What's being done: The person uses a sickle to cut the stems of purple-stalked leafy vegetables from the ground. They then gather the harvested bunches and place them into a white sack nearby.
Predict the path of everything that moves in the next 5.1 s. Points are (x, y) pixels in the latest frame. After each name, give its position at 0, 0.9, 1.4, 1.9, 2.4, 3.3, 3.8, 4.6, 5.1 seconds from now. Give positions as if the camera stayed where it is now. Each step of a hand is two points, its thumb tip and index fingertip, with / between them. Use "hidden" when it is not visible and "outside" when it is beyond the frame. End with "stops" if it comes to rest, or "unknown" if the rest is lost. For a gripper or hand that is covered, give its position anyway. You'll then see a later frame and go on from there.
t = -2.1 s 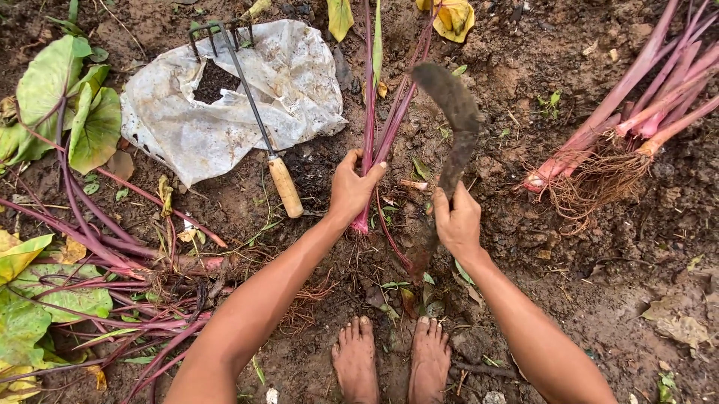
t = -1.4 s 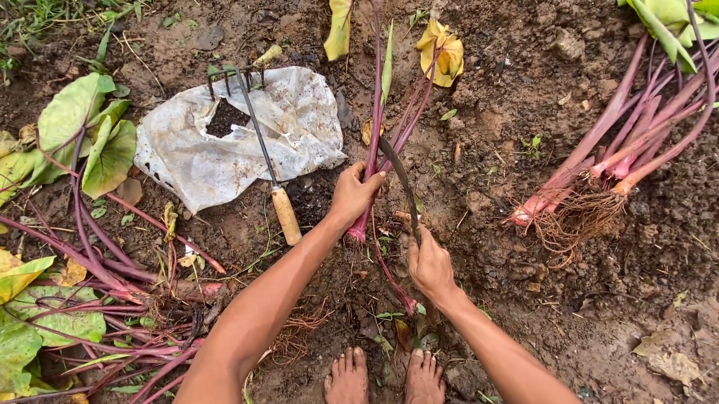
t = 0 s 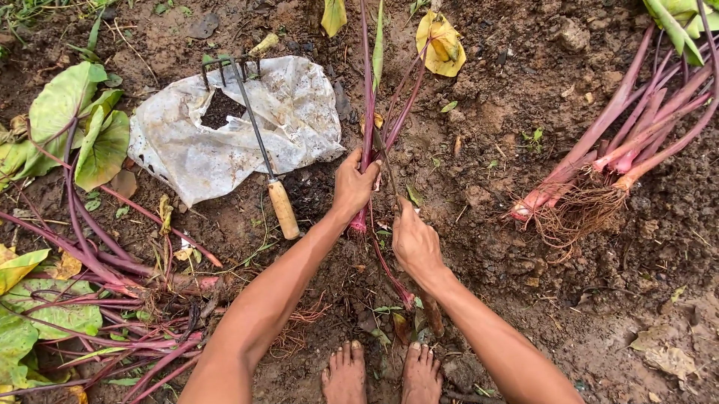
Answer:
curved sickle with wooden handle: (404, 224) (399, 222) (398, 218) (401, 217) (416, 203) (400, 241) (401, 231) (393, 226) (389, 229)
purple taro plant with rolled green shoot: (367, 151) (363, 158) (365, 162) (363, 166) (360, 167) (366, 164) (371, 171) (355, 169) (347, 170)
left hand: (383, 167)/(380, 168) (379, 171)/(374, 177) (376, 179)/(373, 181) (378, 185)/(368, 177) (376, 183)/(370, 181) (380, 185)/(374, 190) (381, 190)/(378, 194) (377, 188)/(373, 189) (369, 191)/(364, 193)
right hand: (402, 221)/(401, 205) (394, 207)/(391, 191) (391, 199)/(388, 188) (397, 209)/(398, 200) (410, 207)/(405, 206) (394, 228)/(395, 213) (392, 211)/(390, 201) (389, 221)/(389, 208) (383, 222)/(384, 208)

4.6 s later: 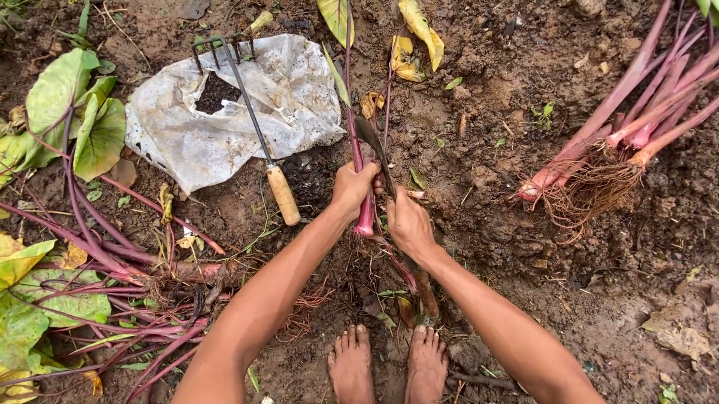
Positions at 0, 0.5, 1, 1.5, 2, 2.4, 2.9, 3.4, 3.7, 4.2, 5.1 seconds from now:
curved sickle with wooden handle: (397, 210) (392, 212) (401, 207) (399, 203) (405, 203) (397, 212) (395, 217) (396, 217) (406, 220) (446, 193) (413, 162)
purple taro plant with rolled green shoot: (356, 151) (349, 152) (352, 153) (348, 154) (354, 163) (353, 158) (351, 162) (347, 165) (358, 169) (355, 161) (373, 189)
left hand: (379, 170)/(375, 172) (371, 174)/(367, 175) (372, 176)/(366, 175) (371, 171)/(365, 170) (377, 180)/(371, 181) (375, 180)/(369, 180) (370, 184)/(367, 180) (367, 185)/(362, 181) (380, 189)/(375, 183) (354, 190)/(352, 180) (374, 198)/(370, 189)
right hand: (392, 204)/(393, 191) (386, 205)/(387, 192) (390, 206)/(391, 165) (385, 191)/(381, 164) (394, 180)/(398, 150) (383, 204)/(384, 176) (379, 205)/(377, 171) (380, 202)/(379, 190) (393, 199)/(395, 187) (438, 182)/(429, 181) (390, 139)/(400, 131)

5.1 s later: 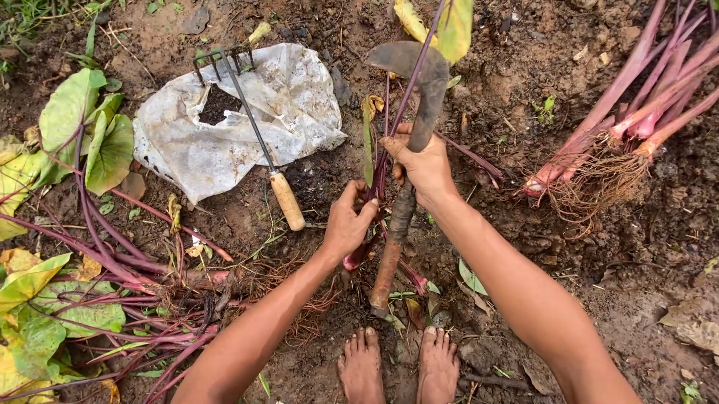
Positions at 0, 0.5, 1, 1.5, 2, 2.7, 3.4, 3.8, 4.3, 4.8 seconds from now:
curved sickle with wooden handle: (413, 163) (418, 190) (402, 218) (409, 215) (414, 212) (397, 213) stops
purple taro plant with rolled green shoot: (374, 191) (354, 208) (351, 193) (363, 189) (364, 191) (393, 171) (632, 113) (643, 131) (617, 127) (632, 113)
left hand: (376, 200)/(372, 191) (363, 182)/(361, 178) (361, 165)/(361, 159) (376, 161)/(379, 156) (372, 154)/(372, 149) (396, 133)/(390, 133) (650, 194)/(639, 156) (638, 188)/(629, 155) (615, 170)/(601, 157) (624, 162)/(609, 145)
right hand: (389, 141)/(399, 132) (415, 155)/(405, 155) (397, 217)/(388, 211) (401, 205)/(392, 203) (399, 198)/(402, 185) (417, 241)/(417, 227) (698, 155)/(699, 145) (632, 199)/(632, 188) (592, 205)/(586, 206) (628, 208)/(631, 194)

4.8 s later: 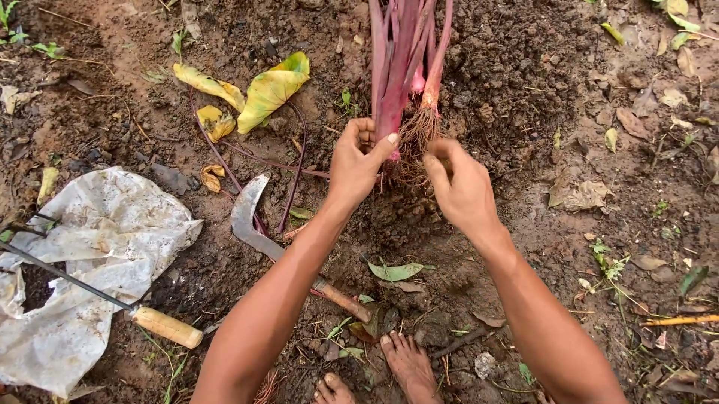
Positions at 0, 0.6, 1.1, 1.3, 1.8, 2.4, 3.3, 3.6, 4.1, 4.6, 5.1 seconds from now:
curved sickle with wooden handle: (283, 259) (283, 259) (283, 259) (283, 259) (283, 259) (279, 269) (251, 304) (235, 313) (205, 271) (188, 262) (238, 215)
purple taro plant with rolled green shoot: (397, 79) (427, 35) (429, 43) (424, 69) stops
bunch of thin purple stalks with yellow leaves: (300, 140) (300, 140) (300, 140) (300, 140) (300, 140) (303, 161) (299, 148) (262, 188) (242, 215) (234, 241) (232, 242)
left hand: (393, 137)/(378, 126) (388, 96)/(388, 81) (415, 111)/(412, 98) (387, 137)/(385, 119) (266, 319)/(267, 308) (322, 280)/(309, 291) (289, 337)/(270, 320) (277, 359)/(270, 333) (250, 309)/(238, 296) (230, 295)/(202, 286) (253, 256)/(250, 245)
right hand: (425, 169)/(423, 154) (425, 80)/(435, 59) (432, 98)/(435, 72) (423, 99)/(432, 66) (280, 251)/(288, 241) (290, 194)/(296, 163) (294, 179)/(304, 162) (261, 221)/(268, 215) (245, 264)/(253, 264) (240, 306)/(243, 279) (257, 265)/(259, 253)

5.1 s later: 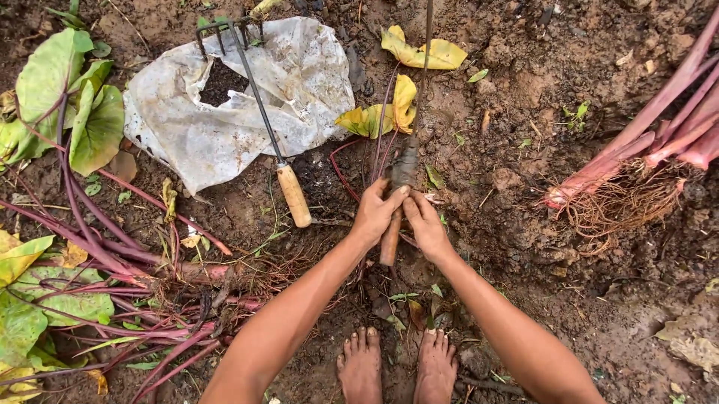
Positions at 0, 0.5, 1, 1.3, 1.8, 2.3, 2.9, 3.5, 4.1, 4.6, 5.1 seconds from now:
curved sickle with wooden handle: (411, 146) (470, 169) (463, 146) stops
purple taro plant with green leaves: (86, 230) (86, 230) (86, 230) (86, 230) (86, 244) (180, 53) (431, 151) (425, 127) (389, 98) (392, 117) (372, 115)
bunch of thin purple stalks with yellow leaves: (376, 163) (372, 194) stops
reddish stalk with small withered leaf: hidden hidden hidden hidden hidden (121, 124) (352, 169) (362, 204) (339, 219) (564, 100) (451, 204)
left hand: (407, 192)/(404, 180) (397, 228)/(403, 216) (327, 241)/(333, 230) (205, 288)/(207, 272) (136, 292)/(136, 285) (194, 133)/(185, 106) (432, 214)/(427, 201) (429, 158)/(428, 152) (392, 121)/(389, 113) (395, 163)/(394, 148) (372, 147)/(370, 127)
right hand: (407, 202)/(403, 191) (457, 207)/(481, 184) (381, 213)/(377, 207) (265, 239)/(259, 233) (130, 291)/(128, 270) (221, 164)/(216, 125) (427, 229)/(433, 224) (444, 194)/(441, 195) (420, 236)/(418, 229) (650, 136)/(655, 123) (412, 290)/(411, 295)

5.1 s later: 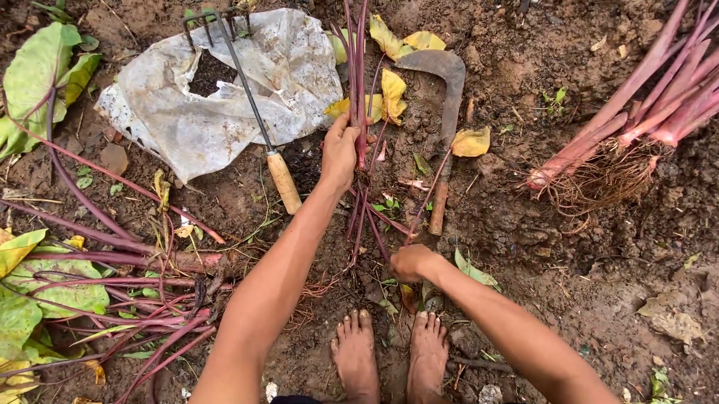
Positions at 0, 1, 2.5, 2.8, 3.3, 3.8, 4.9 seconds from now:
purple taro plant with green leaves: (358, 101) (379, 108) (362, 114) (370, 116) (355, 111) (364, 120) (368, 124)
left hand: (358, 131)/(357, 112) (390, 149)/(384, 125) (371, 129)/(367, 114) (378, 133)/(373, 119) (366, 123)/(370, 111) (367, 128)/(375, 115) (374, 146)/(374, 133)
right hand: (402, 274)/(400, 279) (393, 176)/(392, 174) (409, 203)/(403, 194) (390, 187)/(387, 172) (386, 221)/(379, 221) (406, 176)/(400, 169) (392, 198)/(395, 197)

